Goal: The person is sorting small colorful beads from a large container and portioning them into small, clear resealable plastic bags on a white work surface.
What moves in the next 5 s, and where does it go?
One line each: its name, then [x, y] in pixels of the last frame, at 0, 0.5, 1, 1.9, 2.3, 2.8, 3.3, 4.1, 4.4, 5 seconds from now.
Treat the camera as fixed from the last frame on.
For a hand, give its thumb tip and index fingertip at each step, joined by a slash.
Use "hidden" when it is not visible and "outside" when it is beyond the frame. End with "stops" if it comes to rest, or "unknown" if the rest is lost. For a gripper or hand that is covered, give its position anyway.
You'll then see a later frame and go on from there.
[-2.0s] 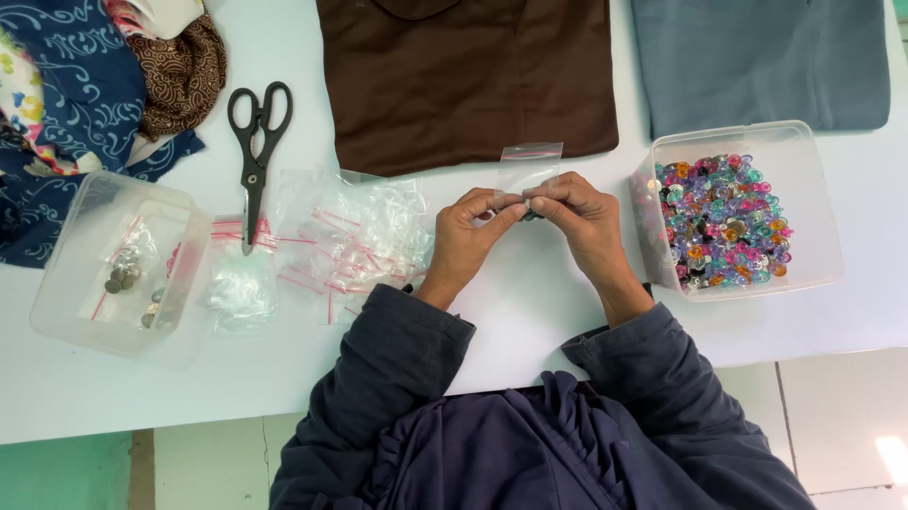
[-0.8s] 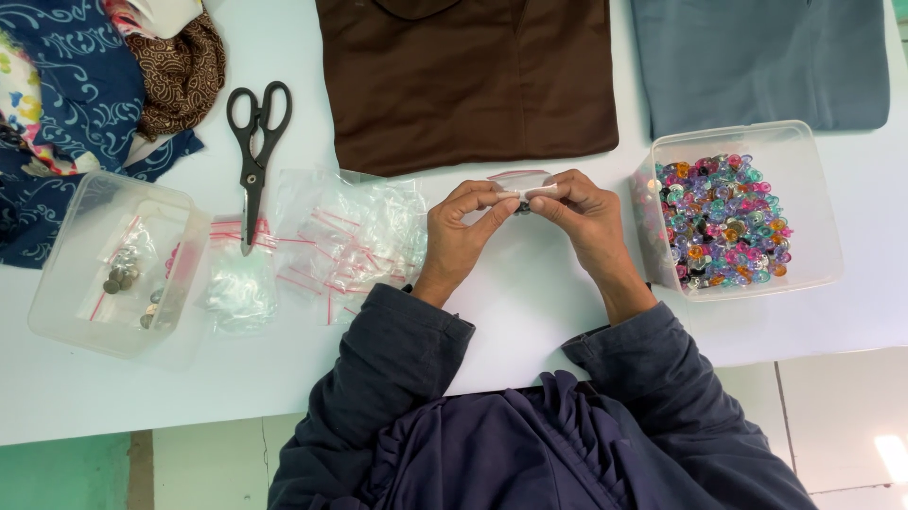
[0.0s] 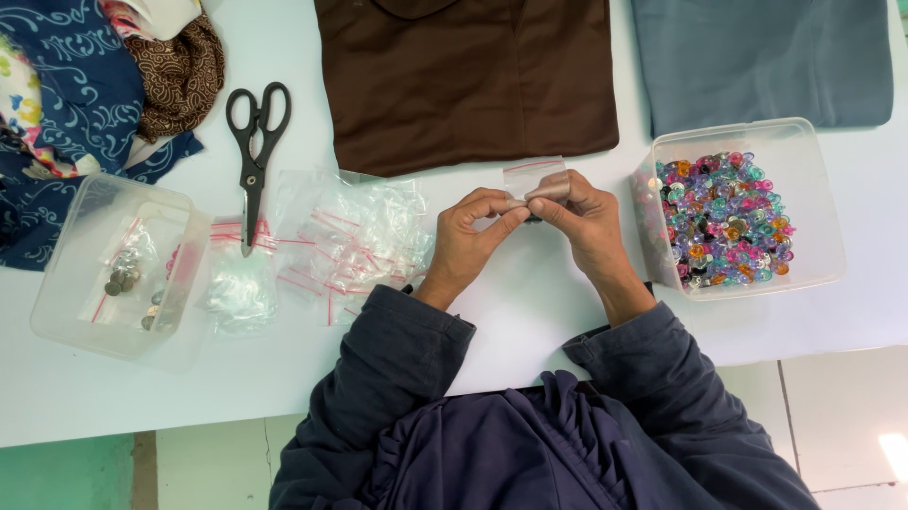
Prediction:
small clear zip bag of black buttons: [533, 190] [515, 189] [533, 192] [523, 199] [522, 201] [525, 203] [528, 208] [519, 204] [515, 206] [507, 208]
left hand: [525, 212]/[522, 209] [524, 208]/[521, 208] [522, 207]/[519, 209] [521, 205]/[514, 207] [521, 206]/[515, 206] [524, 206]/[520, 207] [528, 208]/[522, 213] [514, 195]/[517, 203] [506, 192]/[511, 197] [494, 186]/[498, 191]
right hand: [526, 205]/[530, 198] [529, 202]/[531, 199] [527, 201]/[530, 197] [524, 203]/[527, 208] [527, 207]/[527, 209] [539, 194]/[536, 199] [540, 196]/[537, 205] [522, 208]/[521, 213] [515, 216]/[516, 217] [509, 227]/[515, 235]

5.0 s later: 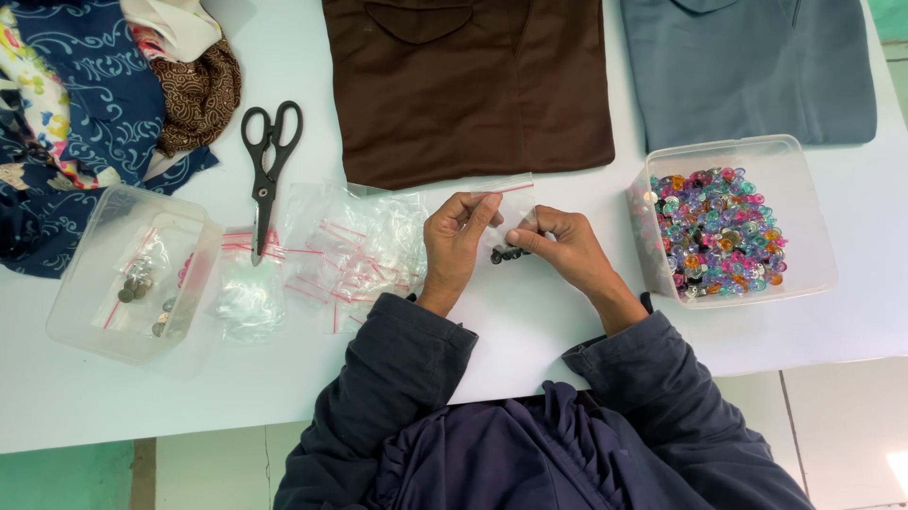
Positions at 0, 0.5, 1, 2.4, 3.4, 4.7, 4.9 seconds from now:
small clear zip bag of black buttons: [506, 220] [530, 191] [525, 209] [513, 210] [527, 208] [536, 215] [525, 218]
left hand: [494, 198]/[498, 204] [521, 213]/[518, 213] [522, 215]/[521, 213] [515, 206]/[512, 215] [523, 217]/[520, 217] [537, 240]/[530, 235] [528, 225]/[523, 223]
right hand: [509, 237]/[514, 245] [526, 211]/[528, 224] [522, 212]/[527, 222] [522, 222]/[527, 216] [530, 212]/[529, 207] [541, 205]/[540, 207] [532, 213]/[531, 214]

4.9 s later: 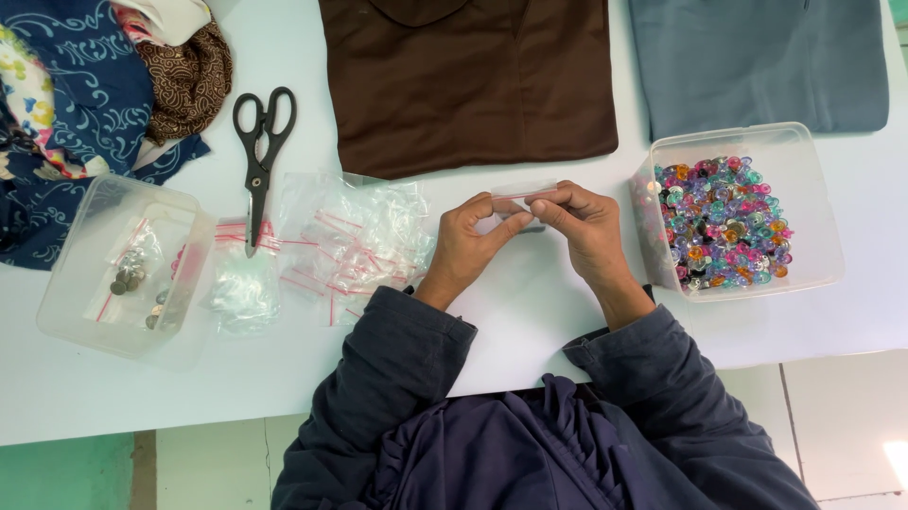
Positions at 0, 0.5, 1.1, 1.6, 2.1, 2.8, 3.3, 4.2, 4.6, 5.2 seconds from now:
small clear zip bag of black buttons: [526, 208] [523, 210] [522, 205] [525, 206] [529, 209] [527, 215] [525, 217] [528, 220] [529, 221] [517, 229]
left hand: [530, 216]/[524, 214] [509, 201]/[508, 195] [506, 196]/[506, 193] [507, 196]/[505, 195] [511, 199]/[511, 200] [518, 207]/[517, 206] [522, 211]/[518, 210] [524, 211]/[521, 210] [524, 211]/[524, 212] [511, 217]/[509, 217]
right hand: [533, 203]/[533, 204] [539, 202]/[540, 202] [554, 190]/[554, 184] [555, 190]/[555, 187] [554, 191]/[556, 193] [538, 201]/[541, 195] [533, 206]/[531, 209] [533, 203]/[533, 213] [536, 204]/[536, 214] [532, 212]/[533, 210]

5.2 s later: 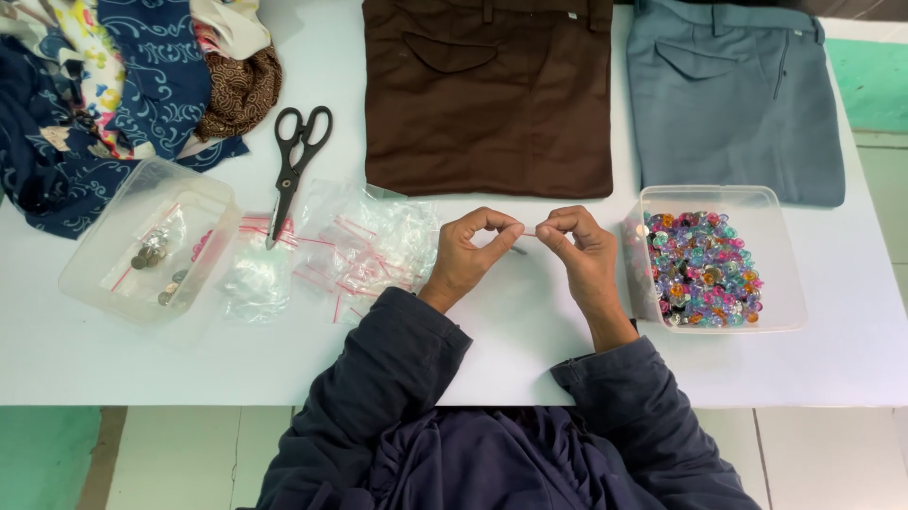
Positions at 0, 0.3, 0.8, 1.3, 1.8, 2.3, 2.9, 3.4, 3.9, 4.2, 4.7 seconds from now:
small clear zip bag of black buttons: [525, 242] [521, 250] [495, 264] [364, 285] [207, 316] [127, 254] [138, 208] [152, 214] [183, 202] [177, 198] [187, 214]
left hand: [521, 228]/[520, 229] [527, 239]/[525, 231] [499, 245]/[499, 242] [362, 260]/[368, 256] [193, 299]/[206, 290] [74, 230]/[93, 221] [116, 194]/[113, 186] [184, 221]/[195, 218] [221, 214]/[203, 208] [220, 206]/[198, 201] [252, 183]/[232, 156]
right hand: [539, 230]/[540, 229] [532, 230]/[532, 231] [513, 235]/[504, 243] [370, 256]/[372, 264] [199, 299]/[197, 295] [163, 247]/[156, 237] [161, 177]/[144, 173] [214, 185]/[213, 197] [224, 188]/[215, 189] [226, 183]/[210, 183] [294, 147]/[276, 129]

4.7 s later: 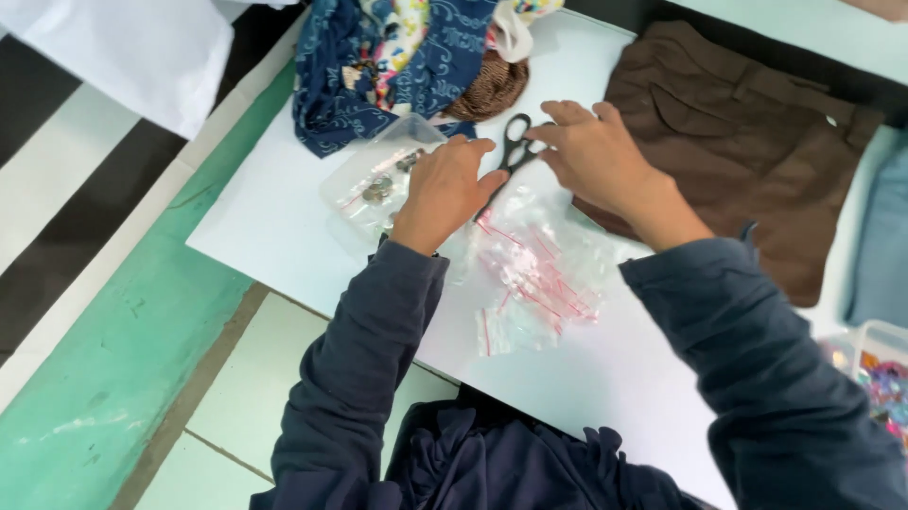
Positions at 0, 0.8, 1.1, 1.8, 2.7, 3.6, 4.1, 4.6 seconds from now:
left hand: [501, 174]/[490, 145] [848, 454]/[880, 417] [858, 465]/[870, 400] [845, 454]/[898, 421] outside outside outside outside
right hand: [543, 156]/[534, 135] outside outside outside outside outside outside outside

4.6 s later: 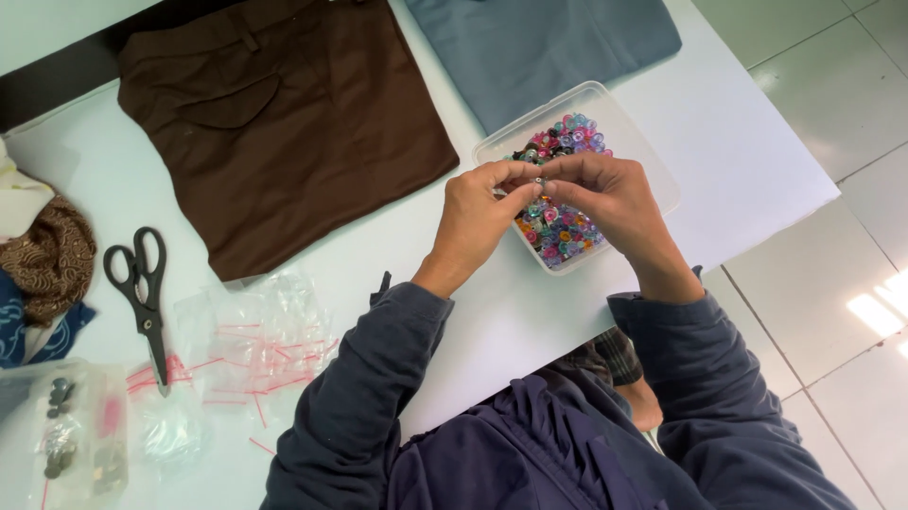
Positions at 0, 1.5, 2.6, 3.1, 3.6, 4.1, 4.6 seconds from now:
teal translucent button: [541, 186] [394, 265] stops
teal translucent button: hidden hidden hidden [555, 185] [480, 215] [404, 261] [400, 262]
left hand: [539, 188]/[539, 171] [387, 279]/[384, 262] [544, 197]/[540, 183] [547, 196]/[545, 188] [476, 221]/[477, 219] [387, 280]/[380, 262] [391, 276]/[385, 265]
right hand: [541, 185]/[535, 169] [400, 269]/[390, 262] [562, 194]/[559, 180] [553, 186]/[558, 191] [481, 228]/[473, 203] [410, 263]/[403, 253] [406, 264]/[399, 255]

